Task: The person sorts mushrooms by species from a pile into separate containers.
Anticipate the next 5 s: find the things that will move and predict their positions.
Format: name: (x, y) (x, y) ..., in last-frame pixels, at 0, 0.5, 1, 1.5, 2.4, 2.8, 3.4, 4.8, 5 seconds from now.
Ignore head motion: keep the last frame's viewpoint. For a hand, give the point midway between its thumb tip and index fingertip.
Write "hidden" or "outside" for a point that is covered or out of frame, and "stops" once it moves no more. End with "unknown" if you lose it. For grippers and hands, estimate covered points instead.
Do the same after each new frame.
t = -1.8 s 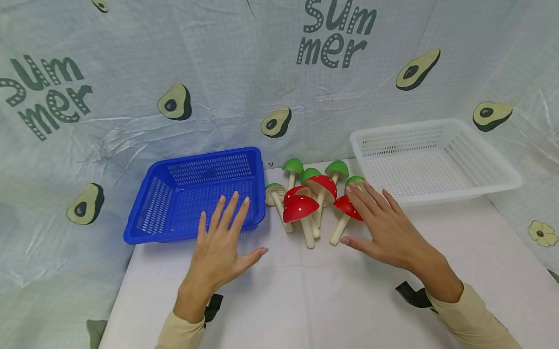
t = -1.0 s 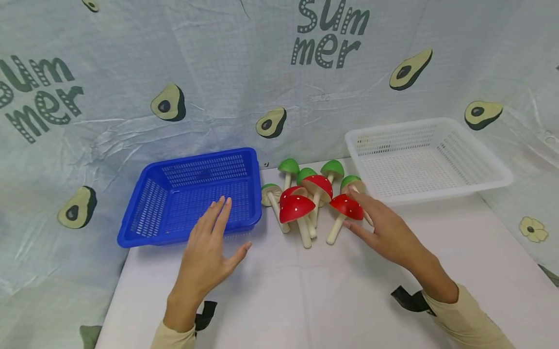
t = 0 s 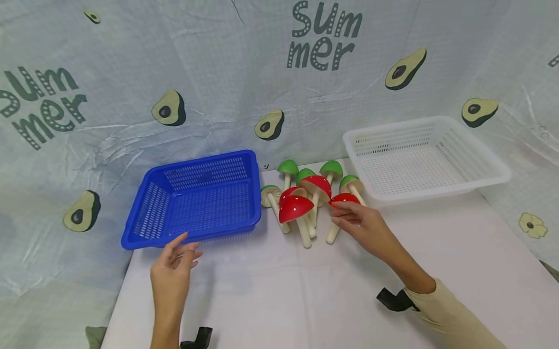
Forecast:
red-capped toy mushroom: (299, 215) (299, 215) (299, 215) (299, 215) (298, 211) (298, 205) (293, 194) (256, 181) (248, 180)
left hand: (186, 238) (167, 239) stops
right hand: (328, 215) (320, 213) (311, 215) (301, 219) (295, 219) (295, 212) (290, 201) (255, 188) (246, 186)

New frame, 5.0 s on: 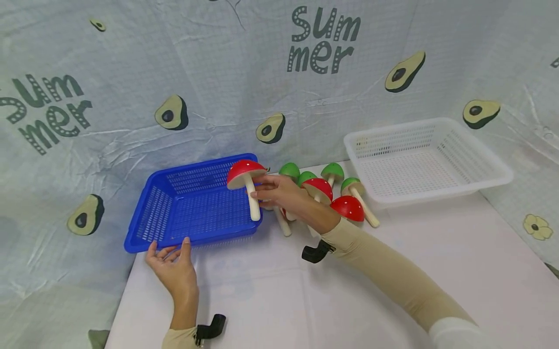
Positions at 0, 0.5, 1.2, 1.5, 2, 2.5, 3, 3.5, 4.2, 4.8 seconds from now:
red-capped toy mushroom: (249, 182) (237, 172) (229, 170) (226, 170) (223, 171) (219, 175) (227, 189) stops
right hand: (247, 188) (235, 179) (225, 176) (224, 175) (220, 176) (216, 180) (225, 183) (223, 182) (260, 176) (289, 182)

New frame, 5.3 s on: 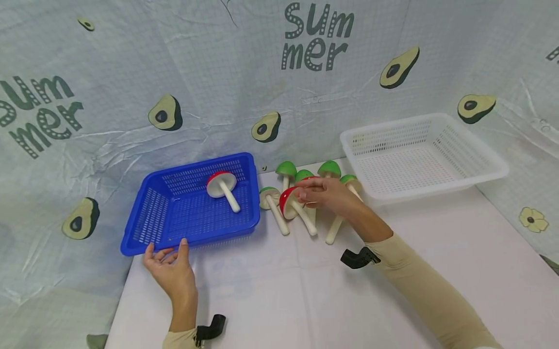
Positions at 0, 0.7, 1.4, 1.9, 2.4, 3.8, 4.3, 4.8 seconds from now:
red-capped toy mushroom: (296, 207) (296, 207) (289, 210) (289, 211) (281, 210) (281, 191) (272, 185) (259, 178)
right hand: (294, 190) (297, 204) (293, 213) (293, 214) (287, 214) (284, 195) (273, 189) (260, 184)

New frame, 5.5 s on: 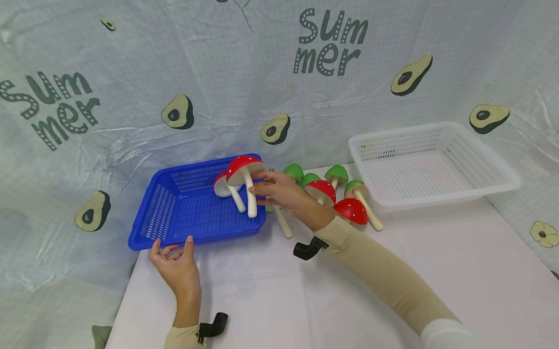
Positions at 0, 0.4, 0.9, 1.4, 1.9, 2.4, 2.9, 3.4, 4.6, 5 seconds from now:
red-capped toy mushroom: (247, 179) (238, 182) (231, 184) (224, 190) (197, 193) stops
right hand: (246, 184) (236, 187) (229, 189) (226, 194) (240, 193) (266, 187) (288, 185) (305, 189) (312, 215) (316, 217)

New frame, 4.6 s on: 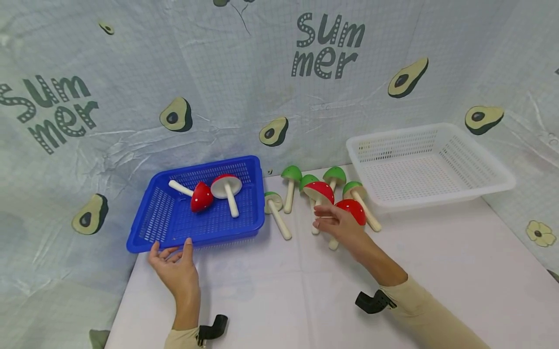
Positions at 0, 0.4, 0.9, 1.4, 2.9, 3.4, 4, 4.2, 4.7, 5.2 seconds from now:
red-capped toy mushroom: (318, 201) (318, 201) (317, 202) (317, 200) (298, 181) (285, 175) (261, 175) (254, 176) (237, 180) (236, 184)
right hand: (310, 217) (314, 218) (313, 212) (311, 209) (295, 192) (283, 187) (261, 186) (253, 188) (238, 193) (235, 196)

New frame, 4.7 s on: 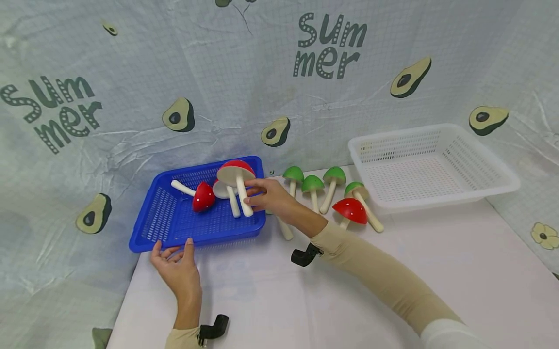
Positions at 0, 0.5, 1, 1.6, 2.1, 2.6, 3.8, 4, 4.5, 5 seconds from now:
red-capped toy mushroom: (238, 180) (237, 184) (242, 205) stops
right hand: (239, 193) (236, 196) (242, 202) (266, 191) (296, 188) (317, 198) (339, 230) (342, 233) (343, 229) (341, 222)

